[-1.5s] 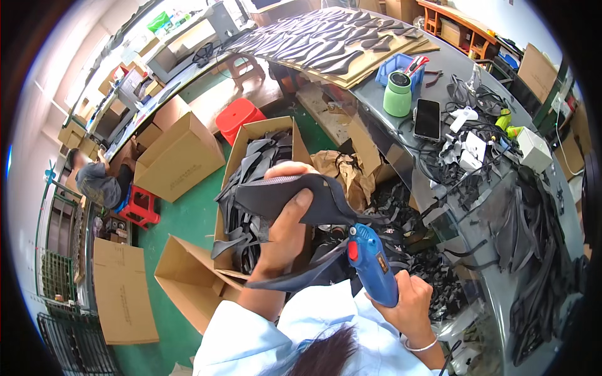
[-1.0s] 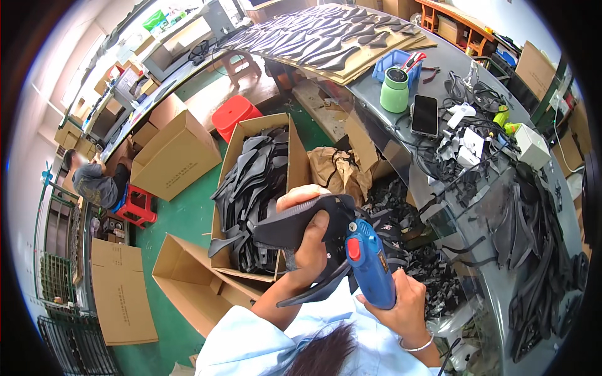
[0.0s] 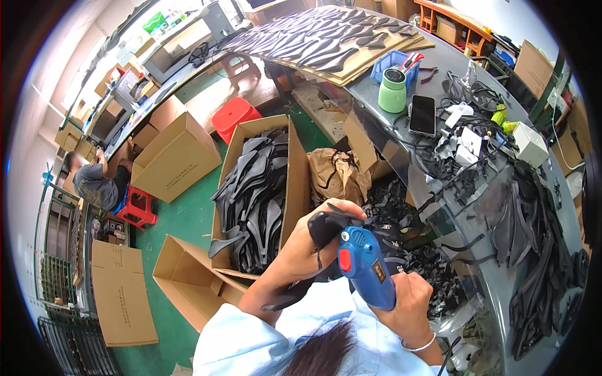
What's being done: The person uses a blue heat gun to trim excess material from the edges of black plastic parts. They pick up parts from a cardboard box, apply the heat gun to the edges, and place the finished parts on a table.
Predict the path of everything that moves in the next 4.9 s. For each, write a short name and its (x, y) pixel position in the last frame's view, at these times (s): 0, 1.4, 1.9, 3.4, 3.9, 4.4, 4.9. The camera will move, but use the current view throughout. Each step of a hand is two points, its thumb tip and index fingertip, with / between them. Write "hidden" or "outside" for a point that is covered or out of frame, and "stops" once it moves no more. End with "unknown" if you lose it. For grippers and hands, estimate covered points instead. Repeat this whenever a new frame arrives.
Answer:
blue handheld trimming tool: (366, 267) (382, 263) (375, 270) (384, 269) (443, 286) (487, 254) (454, 236)
black V-shaped molded part: (325, 235) (290, 214) (286, 211) hidden hidden hidden hidden
black V-shaped molded part: (512, 220) (512, 220) (512, 220) (512, 220) (519, 229) (477, 212) (418, 258)
left hand: (343, 237)/(358, 219) (300, 216)/(314, 201) (328, 233)/(335, 216) (321, 210)/(324, 206) (496, 234)/(489, 212) (453, 245)/(454, 246) (398, 238)/(385, 198)
right hand: (370, 293)/(393, 292) (382, 290)/(402, 285) (382, 292)/(400, 293) (383, 299)/(403, 290) (421, 298)/(441, 298) (457, 261)/(469, 267) (428, 268)/(443, 245)

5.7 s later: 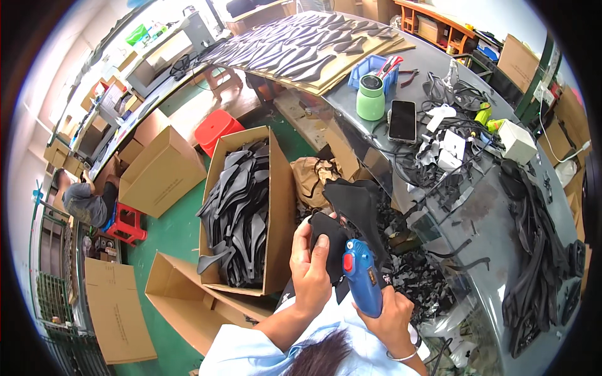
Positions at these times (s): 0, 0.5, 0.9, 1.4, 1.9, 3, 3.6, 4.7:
blue handheld trimming tool: (362, 277) (363, 275) (406, 233) (419, 231) (413, 229) (371, 269) (370, 272) (363, 278)
black V-shaped molded part: (346, 226) (361, 228) (377, 281) (381, 283) (331, 268) (269, 230) (265, 246) (273, 203)
left hand: (323, 236)/(320, 216) (341, 250)/(340, 228) (372, 276)/(375, 257) (351, 267)/(362, 267) (335, 258)/(368, 239) (294, 218)/(308, 201) (306, 223)/(302, 199) (328, 246)/(340, 228)
right hand: (354, 307)/(380, 302) (355, 306)/(382, 300) (379, 276)/(404, 260) (387, 272)/(408, 254) (371, 274)/(396, 254) (365, 300)/(391, 295) (363, 304)/(392, 299) (365, 305)/(390, 303)

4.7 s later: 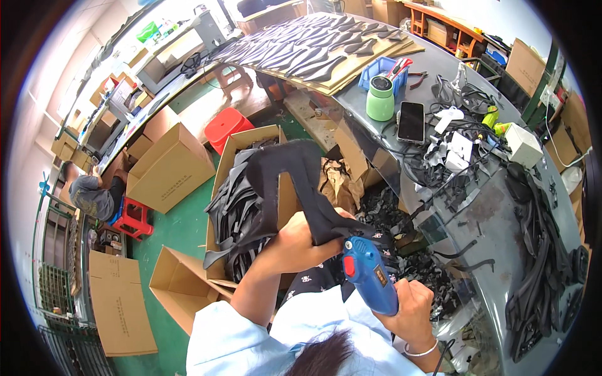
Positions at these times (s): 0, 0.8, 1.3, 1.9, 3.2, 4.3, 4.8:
blue handheld trimming tool: (370, 274) (373, 273) (357, 280) (375, 276) (365, 287) (360, 277) (364, 274)
black V-shaped molded part: (287, 193) (325, 237) (305, 246) (290, 262) (267, 238) (300, 248) (298, 249)
left hand: (336, 240)/(349, 223) (357, 266)/(359, 252) (317, 217)/(321, 199) (334, 237)/(336, 216) (341, 261)/(354, 242) (308, 238)/(299, 216) (320, 242)/(317, 218)
right hand: (371, 301)/(396, 300) (356, 313)/(387, 299) (349, 317)/(376, 299) (365, 310)/(398, 301) (371, 311)/(393, 308) (353, 310)/(382, 302) (370, 300)/(388, 299)

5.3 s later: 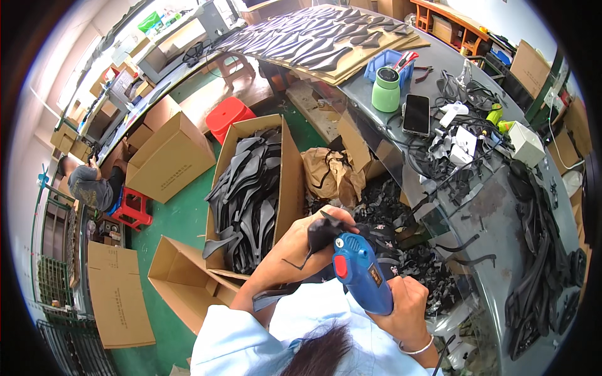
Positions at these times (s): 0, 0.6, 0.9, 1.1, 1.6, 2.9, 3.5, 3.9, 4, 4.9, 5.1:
blue handheld trimming tool: (362, 274) (433, 217) (422, 226) (393, 252) (384, 259) (391, 257) (401, 261) (433, 293) (439, 296) (488, 288) (481, 280)
black V-shaped molded part: (323, 235) (342, 266) (338, 235) (295, 214) (294, 217) (204, 306) hidden hidden hidden hidden hidden
black V-shaped molded part: hidden hidden hidden hidden hidden hidden hidden (541, 237) (541, 237) (538, 173) (516, 203)
left hand: (339, 248)/(349, 226) (364, 272)/(382, 266) (348, 243)/(359, 224) (313, 230)/(321, 207) (321, 242)/(326, 215) (205, 298)/(208, 297) (248, 266)/(248, 263) (478, 240)/(477, 238) (491, 249)/(497, 239) (512, 169)/(509, 158) (483, 185)/(483, 175)
right hand: (365, 298)/(389, 297) (399, 265)/(414, 245) (383, 266)/(409, 256) (374, 284)/(404, 280) (372, 290)/(401, 285) (377, 289)/(402, 282) (384, 292)/(411, 285) (412, 311)/(431, 314) (417, 312)/(435, 315) (467, 296)/(474, 297) (458, 293)/(468, 295)

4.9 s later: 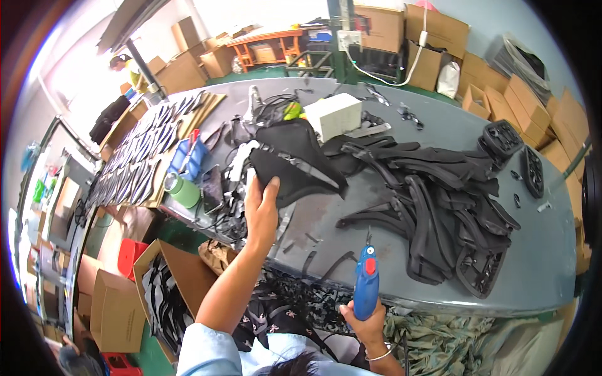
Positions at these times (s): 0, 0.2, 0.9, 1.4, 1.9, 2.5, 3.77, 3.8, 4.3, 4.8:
blue handheld trimming tool: (366, 282) (344, 285) (247, 329) (233, 334) (226, 290) (217, 322) (231, 339) (231, 339) (228, 340) (224, 343)
black V-shaped molded part: (293, 164) (272, 227) (183, 302) (186, 310) (206, 353) (147, 349) (132, 348) (132, 348) (137, 350) (140, 353)
left hand: (277, 182)/(275, 171) (245, 232)/(248, 218) (201, 320)/(190, 303) (206, 333)/(194, 316) (182, 346)/(191, 344) (161, 340)/(169, 318) (155, 334)/(158, 320) (156, 333)/(159, 319) (159, 334)/(155, 322) (168, 334)/(163, 322)
right hand: (341, 308)/(355, 300) (324, 313)/(342, 306) (251, 355)/(269, 346) (241, 359)/(254, 348) (224, 332)/(232, 312) (220, 357)/(236, 341) (245, 358)/(252, 352) (245, 359)/(253, 352) (243, 360)/(249, 354) (234, 369)/(246, 357)

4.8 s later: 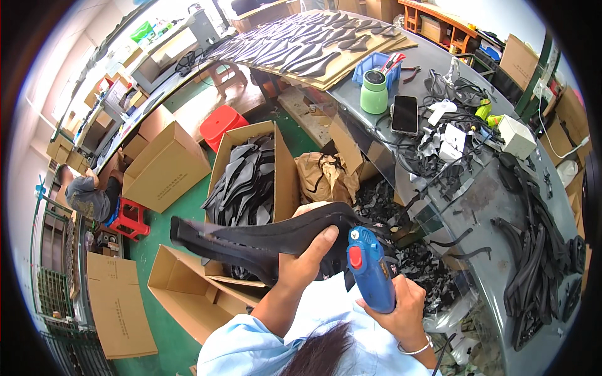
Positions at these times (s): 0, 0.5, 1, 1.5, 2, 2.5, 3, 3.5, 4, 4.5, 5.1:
blue handheld trimming tool: (371, 269) (370, 272) (369, 275) (385, 272) (363, 274) (372, 271) (374, 273) (373, 280) (361, 283) (362, 272) (364, 271)
black V-shaped molded part: (277, 240) (281, 180) (319, 211) (334, 233) (296, 250) (289, 257) (271, 246) (252, 216) (252, 221) (295, 211) (306, 234)
left hand: (333, 228)/(333, 210) (334, 237)/(344, 224) (360, 240)/(365, 224) (358, 269)/(363, 250) (317, 207)/(315, 189) (326, 231)/(327, 204) (333, 239)/(342, 220) (327, 243)/(336, 232) (334, 254)/(349, 240) (315, 215)/(318, 176) (314, 224)/(302, 199)
right hand: (358, 303)/(391, 295) (373, 298)/(397, 296) (359, 311)/(389, 301) (366, 305)/(395, 289) (354, 310)/(384, 297) (364, 306)/(396, 297) (370, 306)/(397, 298) (380, 304)/(402, 302) (371, 308)/(394, 306) (366, 301)/(386, 296) (355, 305)/(384, 298)

